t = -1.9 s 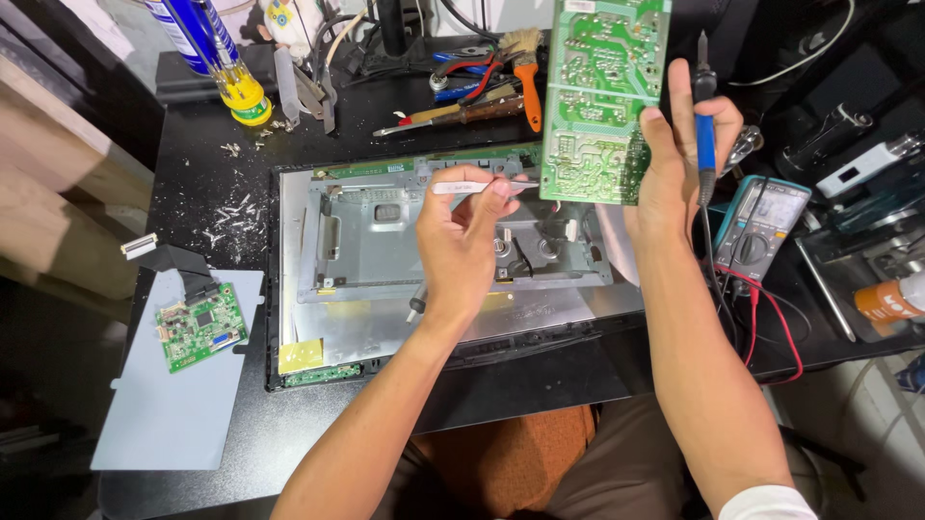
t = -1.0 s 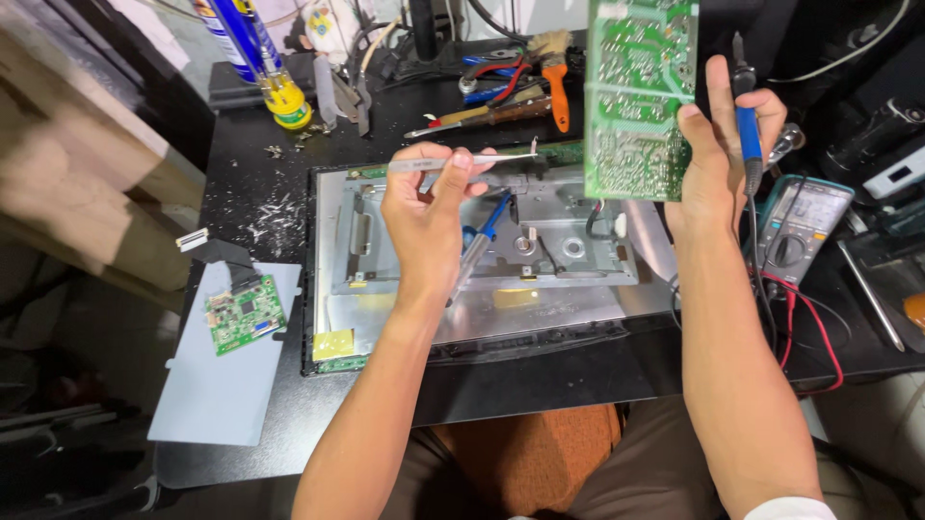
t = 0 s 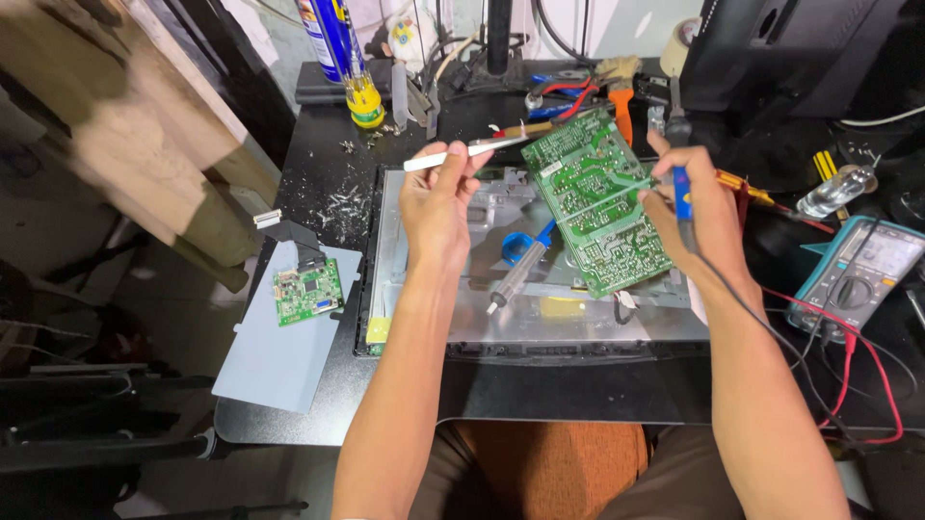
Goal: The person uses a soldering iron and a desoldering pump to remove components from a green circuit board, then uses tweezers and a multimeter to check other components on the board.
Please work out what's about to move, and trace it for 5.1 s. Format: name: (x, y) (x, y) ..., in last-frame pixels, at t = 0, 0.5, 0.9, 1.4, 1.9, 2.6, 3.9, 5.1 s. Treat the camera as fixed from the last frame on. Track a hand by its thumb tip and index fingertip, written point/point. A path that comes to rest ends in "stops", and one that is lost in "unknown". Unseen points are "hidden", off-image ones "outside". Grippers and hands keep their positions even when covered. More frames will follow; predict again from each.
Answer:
metal tweezers: (460, 153) (507, 171) (526, 187) (526, 186) (531, 176) (529, 180) (529, 183) outside
blue-handled soldering iron: (681, 185) (683, 189) (658, 208) (652, 213) (665, 194) (670, 195) (714, 199) outside
tiny electronic component: (523, 130) (564, 157) (592, 196) (591, 200) (591, 199) (594, 202) (585, 191) outside
left hand: (456, 150)/(446, 144) (501, 165)/(500, 163) (526, 179)/(511, 168) (529, 180)/(514, 170) (541, 176)/(519, 162) (539, 177)/(518, 162) (527, 180)/(511, 162) outside
right hand: (640, 197)/(667, 173) (631, 193)/(663, 178) (586, 219)/(635, 190) (588, 209)/(629, 188) (601, 200)/(638, 173) (606, 202)/(647, 172) (688, 178)/(696, 148) outside

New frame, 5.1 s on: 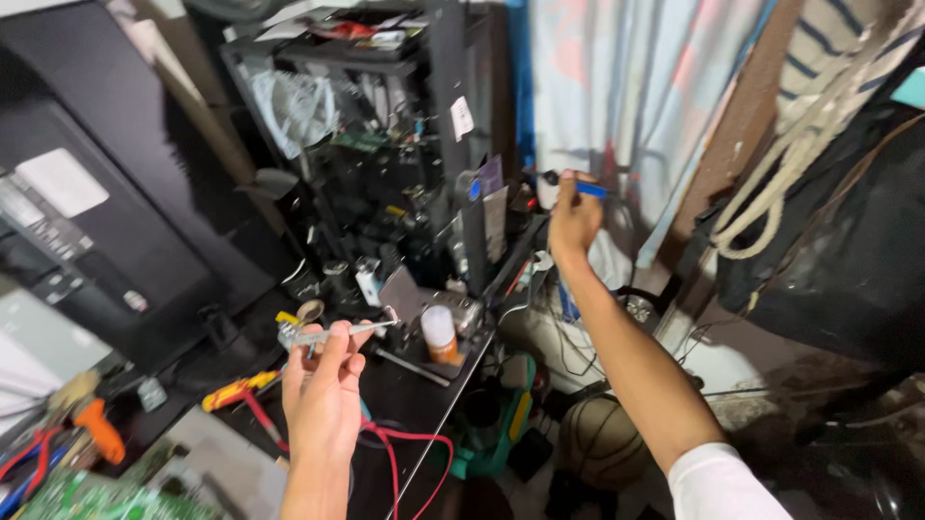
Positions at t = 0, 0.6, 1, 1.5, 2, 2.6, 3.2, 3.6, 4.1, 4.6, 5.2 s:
metal tweezers: (332, 334) (401, 308) (402, 301) (378, 308) (139, 413) outside outside outside outside outside outside
tiny electronic component: (392, 315) (453, 301) (453, 294) (438, 301) (216, 379) (86, 476) outside outside outside outside outside
left hand: (335, 331)/(323, 325) (398, 304)/(389, 297) (397, 299)/(391, 291) (375, 306)/(364, 296) (131, 415)/(117, 411) outside outside outside outside outside outside
right hand: (569, 173)/(565, 175) (560, 177)/(566, 187) (569, 192)/(570, 201) (553, 228)/(545, 245) (250, 374)/(238, 356) (103, 462)/(102, 459) outside outside outside outside outside

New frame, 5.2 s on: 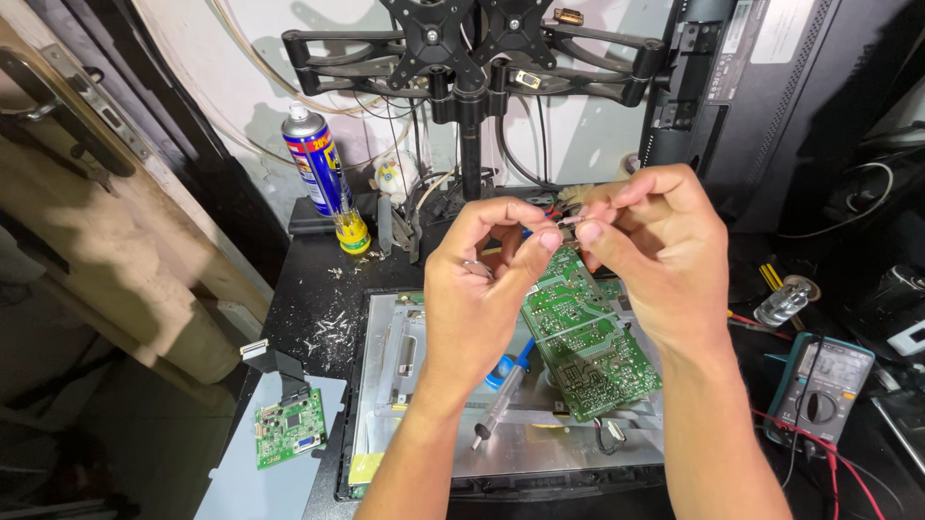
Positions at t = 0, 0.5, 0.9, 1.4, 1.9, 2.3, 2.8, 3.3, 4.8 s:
metal tweezers: (477, 269) (481, 275) (478, 272) (474, 276) (476, 278) (471, 275) (469, 274) (482, 276) (640, 303)
tiny electronic component: (567, 227) (563, 226) (563, 228) (567, 229) (571, 229) (569, 235) (567, 236) (568, 231) (715, 309)
left hand: (552, 237)/(541, 219) (547, 239)/(547, 224) (547, 235)/(546, 224) (549, 240)/(551, 228) (552, 240)/(552, 225) (546, 237)/(541, 217) (546, 237)/(543, 221) (550, 241)/(547, 224) (710, 315)/(708, 294)
right hand: (585, 227)/(621, 200) (583, 232)/(623, 205) (579, 233)/(620, 204) (583, 233)/(627, 206) (586, 236)/(628, 206) (584, 244)/(624, 207) (585, 244)/(621, 210) (581, 243)/(610, 208) (838, 406)/(857, 345)

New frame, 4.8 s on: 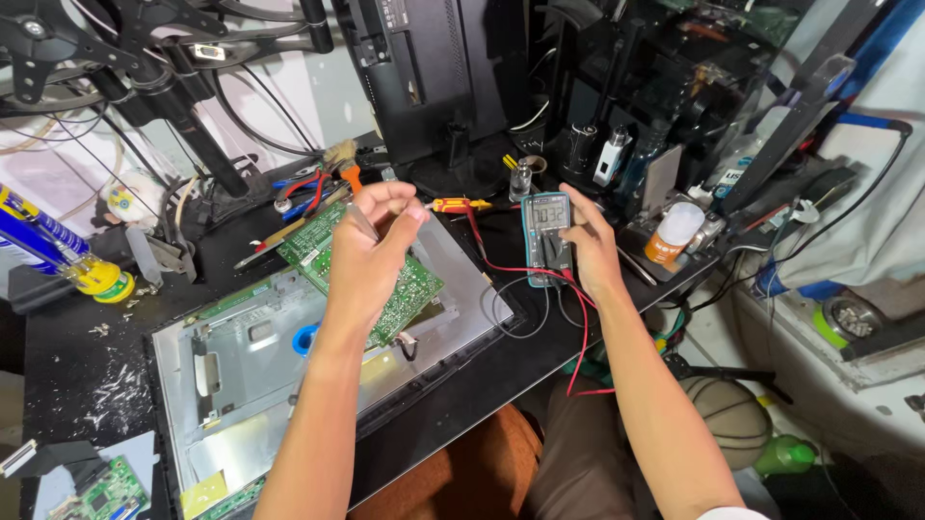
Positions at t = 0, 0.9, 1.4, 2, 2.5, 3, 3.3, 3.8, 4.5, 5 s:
metal tweezers: (363, 224) (288, 265) (290, 266) (295, 266) (294, 279) (280, 275) (287, 277) (287, 276) (271, 279) (282, 283)
tiny electronic component: (421, 204) (343, 236) (345, 236) (343, 236) (317, 238) (320, 234) (314, 238) (314, 242) (299, 238) (303, 234)
red multimeter probe: (473, 224) (473, 224) (473, 224) (470, 194) (361, 181) (357, 210) (354, 215) (333, 225) (320, 234) (347, 223)
black multimeter probe: hidden hidden hidden hidden (345, 193) (342, 225) (340, 231) (342, 243) (330, 247) (356, 230)
left hand: (416, 210)/(413, 193) (339, 241)/(332, 226) (341, 242)/(332, 227) (342, 241)/(340, 230) (318, 243)/(319, 232) (310, 241)/(316, 231) (304, 242)/(308, 233) (307, 243)/(313, 235) (296, 241)/(301, 231) (297, 242)/(301, 228)
right hand: (567, 237)/(563, 187) (566, 228)/(566, 180) (486, 229)/(481, 218) (480, 210)/(486, 201) (355, 200)/(363, 176) (354, 231)/(354, 211) (349, 233)/(350, 219) (355, 230)/(337, 215) (340, 239)/(335, 226) (353, 236)/(347, 239)

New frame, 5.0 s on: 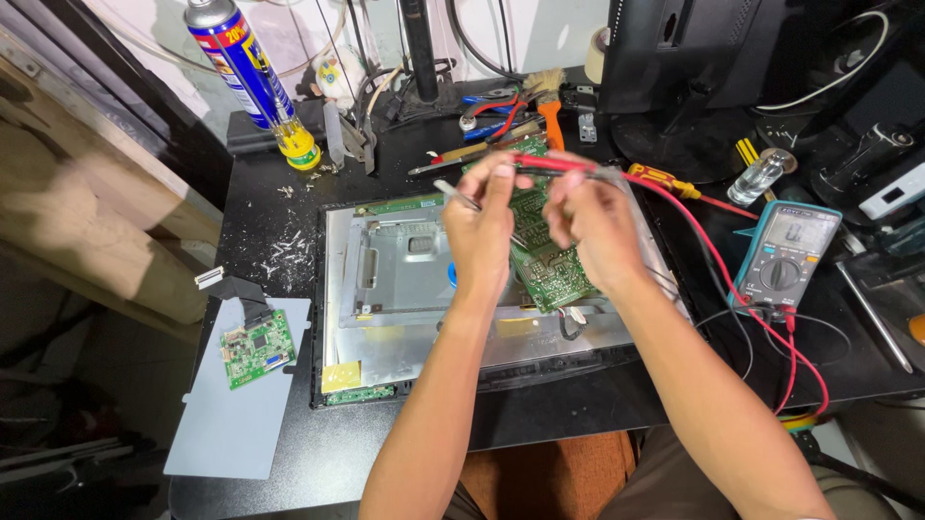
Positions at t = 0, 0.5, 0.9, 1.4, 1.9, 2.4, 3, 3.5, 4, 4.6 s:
metal tweezers: (471, 207) (483, 211) (496, 208) (484, 209) (493, 217) (499, 220) (494, 217) (494, 207) (498, 212) (492, 206)
tiny electronic component: (510, 162) (523, 169) (553, 184) (532, 175) (537, 173) (528, 169) (525, 169) (527, 179) stops
red multimeter probe: (554, 163) (569, 176) (589, 181) (576, 185) (592, 168) stops
black multimeter probe: (564, 175) (616, 186) (597, 193) (602, 207) (593, 193) (587, 190) (588, 196) (593, 199) (596, 198) (587, 195)
left hand: (503, 168)/(509, 154) (519, 176)/(527, 170) (544, 191)/(548, 183) (522, 179)/(528, 175) (527, 182)/(538, 175) (520, 177)/(537, 174) (517, 179)/(534, 177) (522, 185)/(533, 187) (524, 186)/(532, 196) (522, 185)/(529, 198)
right hand: (560, 180)/(547, 181) (597, 163)/(583, 171) (616, 151)/(596, 175) (561, 190)/(552, 169) (585, 169)/(574, 158) (588, 171)/(573, 153) (576, 180)/(569, 159) (576, 179)/(569, 162) (583, 174)/(573, 162) (583, 174)/(573, 164)

